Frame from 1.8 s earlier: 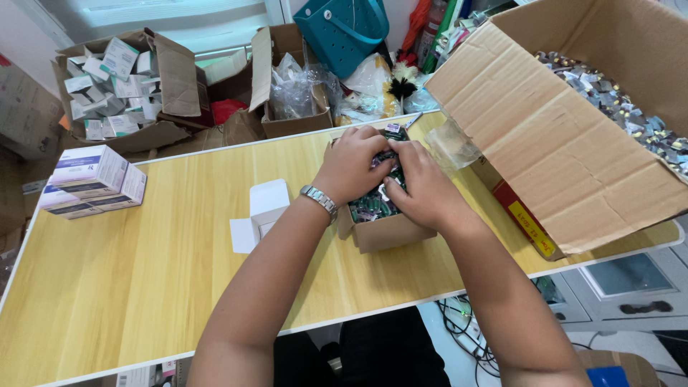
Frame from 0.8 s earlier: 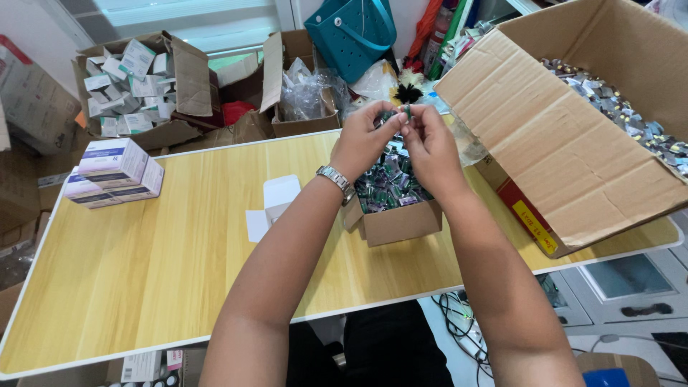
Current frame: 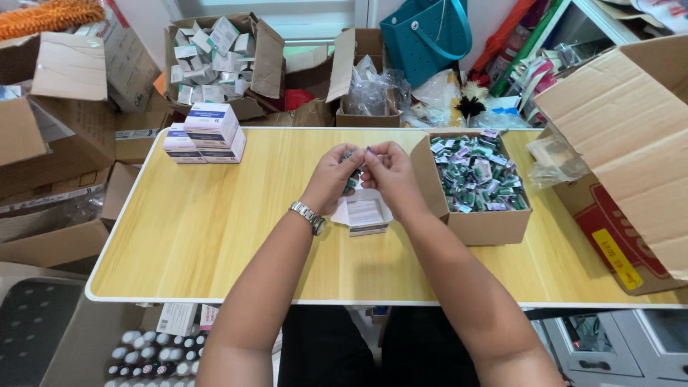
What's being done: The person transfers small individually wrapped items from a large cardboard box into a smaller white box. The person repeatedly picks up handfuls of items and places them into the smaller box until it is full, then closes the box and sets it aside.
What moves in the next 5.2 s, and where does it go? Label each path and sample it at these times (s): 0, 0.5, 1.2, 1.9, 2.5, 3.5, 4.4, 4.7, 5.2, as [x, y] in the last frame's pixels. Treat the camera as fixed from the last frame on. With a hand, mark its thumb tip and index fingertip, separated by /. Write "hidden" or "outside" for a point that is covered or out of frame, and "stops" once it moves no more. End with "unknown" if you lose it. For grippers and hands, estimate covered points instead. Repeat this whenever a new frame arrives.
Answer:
small white carton: [365, 212] [365, 212] [365, 212] [365, 212] [361, 201] [315, 170] stops
handful of green and purple packets: [355, 169] [328, 175] [325, 172] [338, 180] [312, 176] [309, 175] stops
green and purple packet: hidden [336, 223] [328, 222] [355, 166] hidden hidden hidden hidden hidden
left hand: [361, 151]/[362, 157] [328, 151]/[337, 156] [323, 146]/[330, 151] [345, 158]/[351, 161] [307, 150]/[316, 155] [299, 163]/[312, 155] [290, 156]/[304, 145] [290, 160]/[304, 150] [292, 162]/[307, 152]
right hand: [368, 155]/[369, 154] [368, 192]/[368, 184] [323, 231]/[325, 221] [350, 169]/[354, 156] [367, 229]/[369, 202] [300, 184]/[293, 164] [347, 164]/[354, 158] [311, 193]/[320, 165] [321, 172]/[321, 168]

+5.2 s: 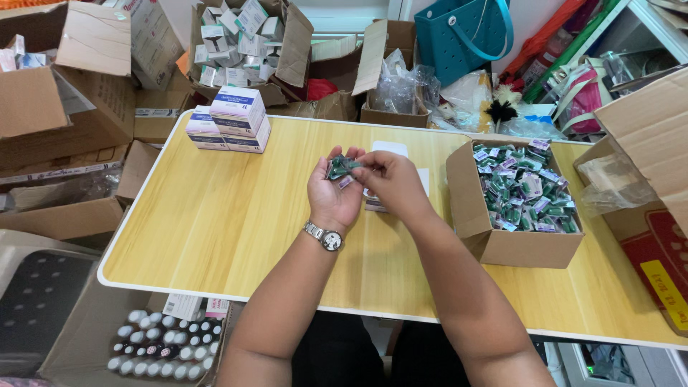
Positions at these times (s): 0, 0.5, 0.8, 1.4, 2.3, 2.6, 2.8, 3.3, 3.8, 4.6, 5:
handful of green and purple packets: [342, 169] [331, 164] [329, 163] [334, 165] [344, 170] [347, 168] [344, 170] [343, 174] [345, 176] [356, 174] [362, 176]
green and purple packet: [353, 164] [379, 158] [391, 165] hidden hidden hidden hidden hidden hidden hidden hidden
left hand: [322, 159]/[339, 149] [311, 154]/[327, 144] [309, 153]/[325, 143] [314, 152]/[331, 141] [324, 152]/[345, 142] [325, 152]/[346, 140] [324, 155]/[344, 145] [326, 158]/[343, 150] [327, 160]/[344, 154] [345, 156]/[361, 142] [348, 161]/[368, 152]
right hand: [355, 172]/[355, 168] [384, 158]/[384, 159] [391, 171]/[396, 170] [391, 171]/[393, 156] [361, 171]/[361, 163] [370, 168]/[368, 159] [358, 174]/[361, 164] [350, 177]/[353, 167] [356, 170]/[354, 165] [363, 183]/[360, 159] [375, 160]/[375, 155]

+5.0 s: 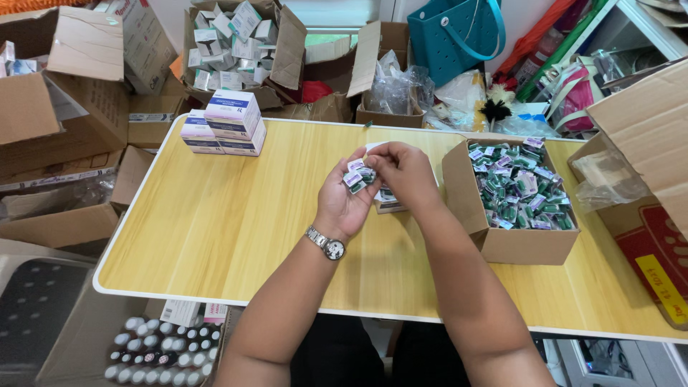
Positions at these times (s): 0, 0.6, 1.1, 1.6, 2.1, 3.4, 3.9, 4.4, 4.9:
handful of green and purple packets: [358, 176] [347, 185] [337, 183] [325, 177] [328, 177] [344, 171] [349, 173] stops
green and purple packet: hidden hidden hidden hidden hidden hidden hidden [353, 169] [400, 155]
left hand: [344, 162]/[363, 153] [340, 162]/[350, 157] [326, 159]/[337, 156] [309, 159]/[322, 153] [312, 160]/[325, 152] [323, 151]/[342, 142] [325, 153]/[354, 140] [329, 154]/[346, 146] [349, 164]/[354, 150]
right hand: [370, 160]/[370, 156] [355, 169]/[358, 165] [389, 153]/[391, 154] [389, 121]/[376, 109] [374, 139]/[372, 135] [418, 316]/[410, 309] [401, 170]/[398, 165] [344, 178]/[346, 165] [404, 152]/[403, 147]

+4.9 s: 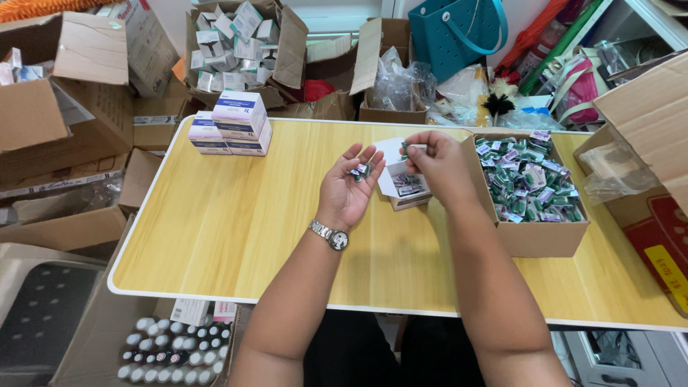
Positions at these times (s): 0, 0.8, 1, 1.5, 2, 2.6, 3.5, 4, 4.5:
handful of green and purple packets: [359, 171] [363, 170] [371, 171] [371, 173] [388, 168] [369, 167] hidden hidden hidden
left hand: [355, 160]/[359, 146] [349, 146]/[369, 139] [337, 145]/[378, 144] [363, 163]/[376, 148] [381, 165]/[386, 159] [353, 158]/[373, 146] [409, 185]/[414, 188] [489, 184]/[494, 160] [506, 188]/[508, 182]
right hand: [409, 147]/[408, 142] [406, 163]/[407, 148] [381, 174]/[384, 149] [379, 165]/[383, 151] [395, 160]/[398, 150] [401, 158]/[397, 148] [565, 158]/[560, 145] [511, 188]/[507, 174] [533, 156]/[529, 152]

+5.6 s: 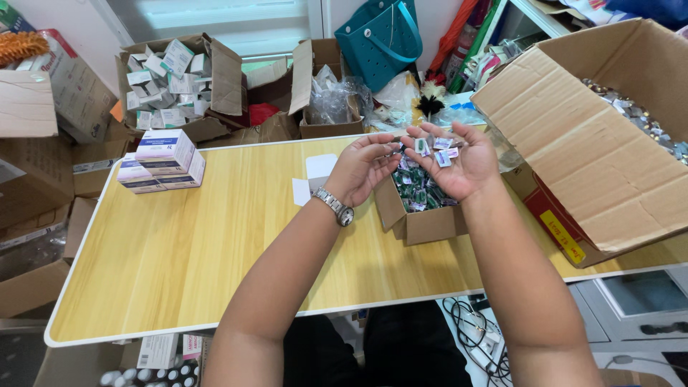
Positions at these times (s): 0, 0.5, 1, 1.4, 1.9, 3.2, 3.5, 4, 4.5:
small bunch of green and purple packets: [439, 151] [453, 154] [447, 163] [400, 159] [329, 179] hidden hidden hidden hidden
green and purple packet: hidden hidden hidden hidden hidden [430, 154] [415, 142] [357, 158] [341, 171]
green and purple packet: hidden hidden hidden hidden hidden [417, 172] [369, 148] [333, 185] hidden
left hand: [386, 147]/[390, 137] [416, 175]/[420, 162] [435, 162]/[428, 144] [373, 152]/[374, 143] [340, 247]/[346, 234] [418, 179]/[419, 172] [380, 153]/[378, 152] [333, 187]/[328, 184] [338, 181]/[335, 180]
right hand: [456, 125]/[425, 125] [461, 142]/[445, 122] [459, 142]/[435, 125] [410, 141]/[389, 130] [333, 145]/[319, 158] [432, 155]/[437, 151] [415, 149]/[423, 146] [361, 163]/[369, 160] [349, 171]/[351, 171]

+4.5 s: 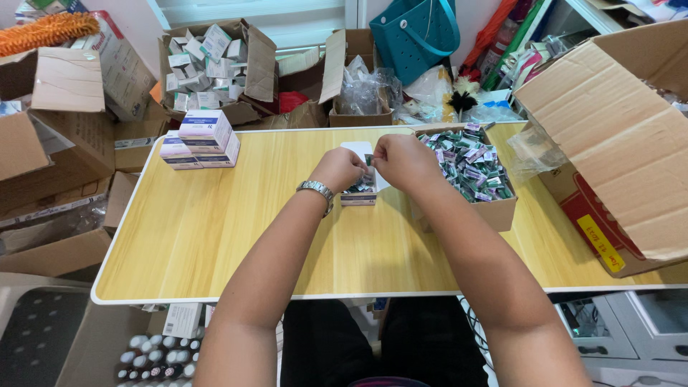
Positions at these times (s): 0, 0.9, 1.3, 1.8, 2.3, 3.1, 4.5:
small bunch of green packets: hidden hidden hidden hidden [477, 150] [487, 131] [371, 159]
left hand: [365, 171]/[362, 170] [345, 170]/[343, 158] [388, 179]/[387, 166] [444, 186]/[444, 165] [446, 152]/[444, 156] [406, 136]/[411, 131] [343, 174]/[341, 165]
right hand: [378, 161]/[379, 161] [354, 178]/[364, 174] [462, 156]/[472, 155] [458, 181]/[459, 164] [467, 156]/[471, 150] [495, 112]/[485, 113] [366, 145]/[361, 148]

